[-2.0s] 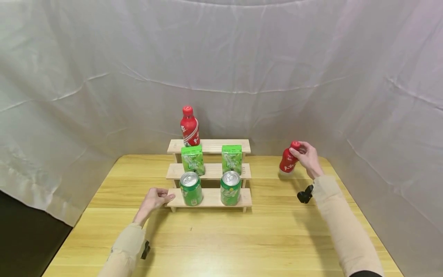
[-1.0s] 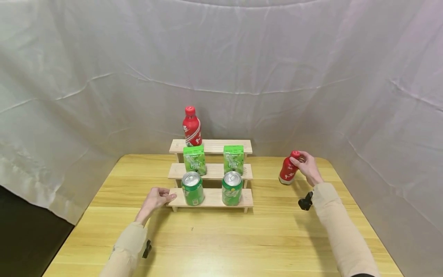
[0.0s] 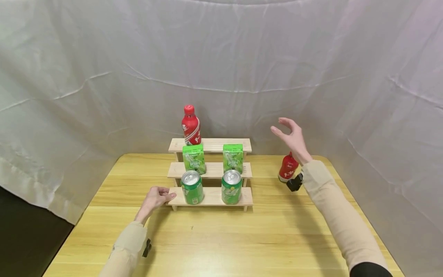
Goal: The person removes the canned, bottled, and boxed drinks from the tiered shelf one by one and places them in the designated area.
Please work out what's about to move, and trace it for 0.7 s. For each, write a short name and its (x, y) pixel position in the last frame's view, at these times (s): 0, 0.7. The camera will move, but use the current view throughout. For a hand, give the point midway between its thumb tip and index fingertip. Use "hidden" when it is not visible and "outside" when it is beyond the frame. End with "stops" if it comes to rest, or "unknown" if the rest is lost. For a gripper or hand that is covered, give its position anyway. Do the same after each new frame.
right hand: (277, 124) (224, 111)

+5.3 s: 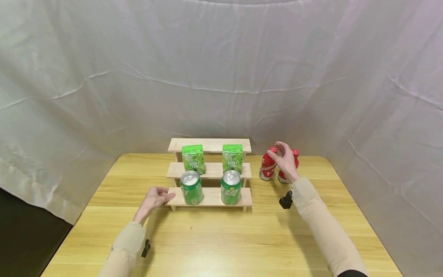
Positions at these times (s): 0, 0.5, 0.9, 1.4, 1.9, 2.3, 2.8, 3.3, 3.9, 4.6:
green drink carton: (233, 158) (233, 158) (233, 158) (233, 158) (241, 157) (266, 162) (291, 175) (294, 183) stops
right hand: (274, 147) (251, 145) (238, 148) (236, 149) (247, 147) (273, 152) (299, 167) (301, 173) stops

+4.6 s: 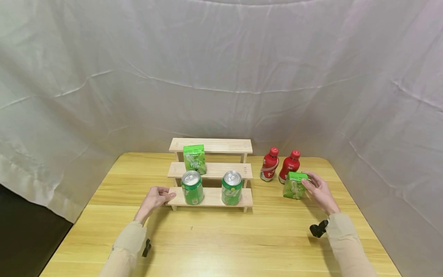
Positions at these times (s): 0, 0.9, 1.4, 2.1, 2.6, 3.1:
right hand: (303, 176) (282, 154) (243, 144) (204, 144) (197, 150) (197, 150)

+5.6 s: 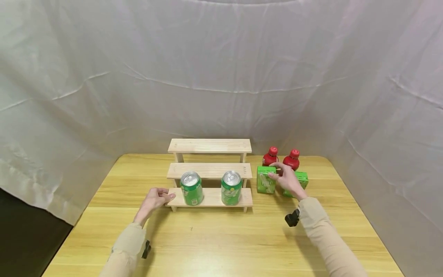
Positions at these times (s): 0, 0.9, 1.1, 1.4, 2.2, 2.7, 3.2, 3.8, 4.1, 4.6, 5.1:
green soda can: (231, 188) (231, 188) (231, 188) (231, 188) (231, 188) (231, 188) (231, 188) (241, 186) (255, 186) (281, 188) (298, 194)
right hand: (270, 170) (272, 171) (273, 171) (274, 170) (242, 179) (231, 181) (230, 181) (241, 179) (258, 178) (284, 181) (301, 187)

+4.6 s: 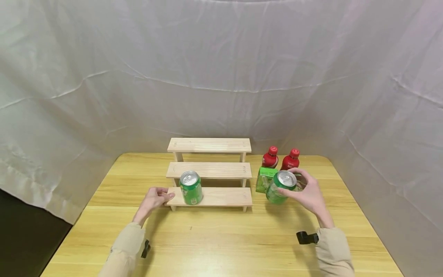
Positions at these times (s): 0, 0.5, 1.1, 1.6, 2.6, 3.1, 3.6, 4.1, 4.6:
green soda can: (281, 188) (297, 195) (298, 200) stops
right hand: (284, 181) (300, 187) (301, 192) (301, 192) (286, 180) (252, 180) (221, 183) (197, 182) (188, 181)

